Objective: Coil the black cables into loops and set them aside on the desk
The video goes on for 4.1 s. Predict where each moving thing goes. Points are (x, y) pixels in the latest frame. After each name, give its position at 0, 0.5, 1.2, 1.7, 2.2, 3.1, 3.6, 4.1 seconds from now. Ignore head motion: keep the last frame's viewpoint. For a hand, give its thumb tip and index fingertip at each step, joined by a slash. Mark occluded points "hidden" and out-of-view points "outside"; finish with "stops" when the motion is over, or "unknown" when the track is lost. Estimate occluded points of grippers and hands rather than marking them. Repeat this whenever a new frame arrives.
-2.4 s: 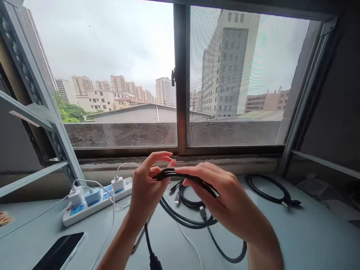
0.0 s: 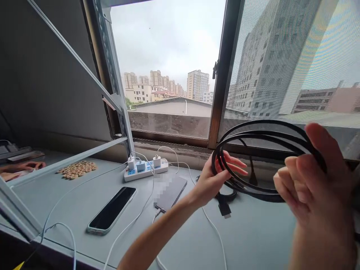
black HDMI cable: (269, 161) (237, 168) (213, 159) (204, 149) (209, 149) (202, 159) (220, 165) (226, 169)
left hand: (242, 174)/(232, 161) (224, 151)/(220, 151) (202, 147)/(205, 156) (188, 141)/(189, 148) (195, 142)/(194, 153) (193, 142)/(197, 142) (214, 154)/(215, 155) (219, 169)/(216, 164)
right hand: (298, 156)/(304, 128) (247, 152)/(239, 142) (230, 153)/(238, 136) (222, 150)/(223, 143) (229, 148)/(221, 148) (234, 165)/(226, 143) (232, 153)/(230, 141) (234, 159)/(234, 153)

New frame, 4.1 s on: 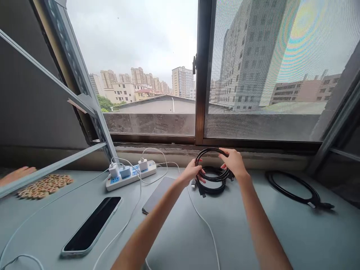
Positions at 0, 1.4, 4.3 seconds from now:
black HDMI cable: (213, 165) (210, 176) (212, 175)
black HDMI cable: (294, 188) (294, 188) (245, 154)
left hand: (206, 166)/(203, 162) (201, 175)/(200, 167) (207, 178)/(212, 188)
right hand: (220, 154)/(219, 149) (215, 170)/(218, 168) (246, 132)/(244, 122)

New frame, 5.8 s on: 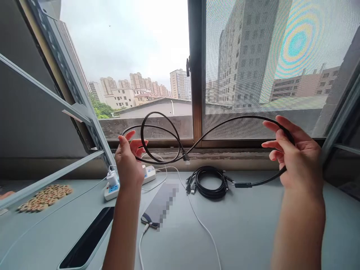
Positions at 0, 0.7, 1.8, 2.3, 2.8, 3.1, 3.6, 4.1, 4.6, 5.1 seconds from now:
black HDMI cable: (197, 144) (214, 162) (231, 183) (245, 191) (239, 185) (231, 176) (189, 179) (200, 178) (222, 158) (210, 147)
left hand: (121, 135)/(133, 133) (110, 132)/(122, 134) (153, 138)/(156, 142) (159, 140)/(173, 151) (209, 182)/(223, 203) (189, 165)/(183, 182) (191, 153)/(185, 171) (185, 152)/(192, 181) (195, 159)/(182, 135) (186, 145)/(184, 163)
right hand: (273, 130)/(275, 117) (335, 143)/(348, 123) unknown

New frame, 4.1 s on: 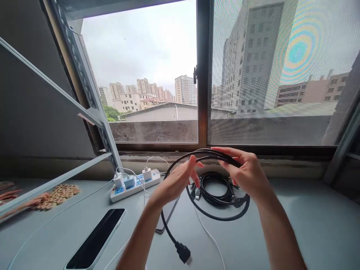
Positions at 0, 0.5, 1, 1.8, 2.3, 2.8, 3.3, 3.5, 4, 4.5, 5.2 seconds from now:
black HDMI cable: (208, 182) (231, 163) (219, 152) (225, 166) (222, 161) (209, 149) (222, 157) (231, 162) (221, 214) (221, 231) (223, 236)
left hand: (195, 155)/(200, 185) (204, 163)/(191, 139) (195, 149)/(192, 167) (213, 166)/(210, 182) (213, 159)/(216, 164) (190, 146)/(191, 149) (206, 152)/(203, 157) (217, 155)/(210, 168) (208, 191)/(208, 195) (212, 206)/(209, 198) (209, 199)/(206, 216)
right hand: (219, 163)/(212, 150) (244, 147)/(245, 136) (236, 145)/(236, 137) (234, 150)/(232, 142) (241, 169)/(247, 149) (219, 150)/(237, 124) (227, 143)/(226, 131) (234, 143)/(233, 134) (227, 191)/(222, 174) (229, 207)/(223, 197) (230, 206)/(225, 208)

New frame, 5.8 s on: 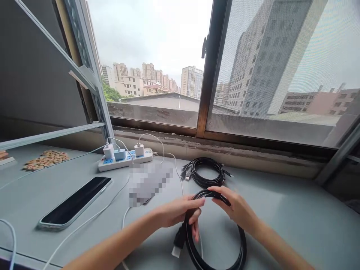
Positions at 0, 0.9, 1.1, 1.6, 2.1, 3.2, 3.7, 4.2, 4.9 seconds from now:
black HDMI cable: (215, 231) (208, 200) (209, 178) (207, 171) stops
left hand: (208, 202)/(200, 212) (196, 186)/(189, 178) (196, 168)/(189, 160) (200, 168)/(193, 156) (181, 178)/(183, 178) (185, 195)/(184, 194) (186, 197)/(185, 198) stops
right hand: (214, 200)/(208, 192) (219, 179)/(217, 174) (218, 164)/(217, 162) (215, 160)/(216, 160) (230, 170)/(229, 166) (232, 186)/(232, 189) stops

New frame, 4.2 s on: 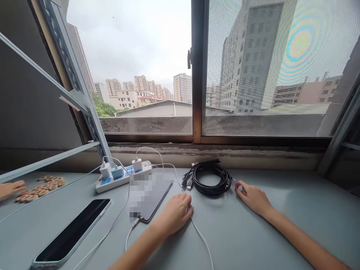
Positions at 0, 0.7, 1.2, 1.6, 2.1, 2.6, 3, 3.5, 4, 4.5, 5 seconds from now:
black HDMI cable: (211, 179) (211, 179) (211, 179) (211, 179) (210, 177) (222, 176) (261, 182) (279, 186) (283, 188) (293, 183) (325, 182)
black HDMI cable: (211, 176) (211, 176) (211, 176) (211, 176) (210, 175) (220, 174) (259, 181) (278, 184) (282, 185) (292, 181) (325, 181)
coiled black cable: (211, 184) (211, 184) (211, 184) (211, 184) (210, 182) (220, 180) (260, 187) (277, 190) (281, 192) (291, 187) (323, 187)
left hand: (191, 208)/(190, 210) (191, 208)/(190, 210) (182, 207)/(185, 213) (177, 211)/(181, 210) (176, 211)/(181, 213) (169, 191)/(173, 199) (176, 199)/(180, 208) (181, 218)/(188, 223) (175, 212)/(181, 215) (189, 204)/(191, 216) (189, 212)/(193, 222)
right hand: (237, 189)/(237, 191) (237, 189)/(237, 191) (238, 189)/(237, 191) (238, 187)/(237, 189) (219, 166)/(224, 166) (229, 170)/(232, 168) (263, 175)/(266, 173) (274, 172)/(278, 166) (239, 177)/(244, 172) (256, 172)/(261, 167) (282, 172)/(287, 171)

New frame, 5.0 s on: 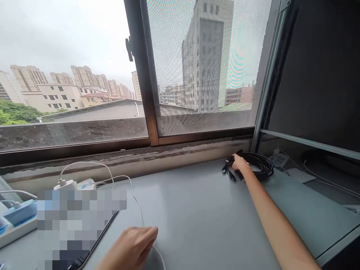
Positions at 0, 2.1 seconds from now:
left hand: (142, 239)/(146, 252) (150, 232)/(148, 243)

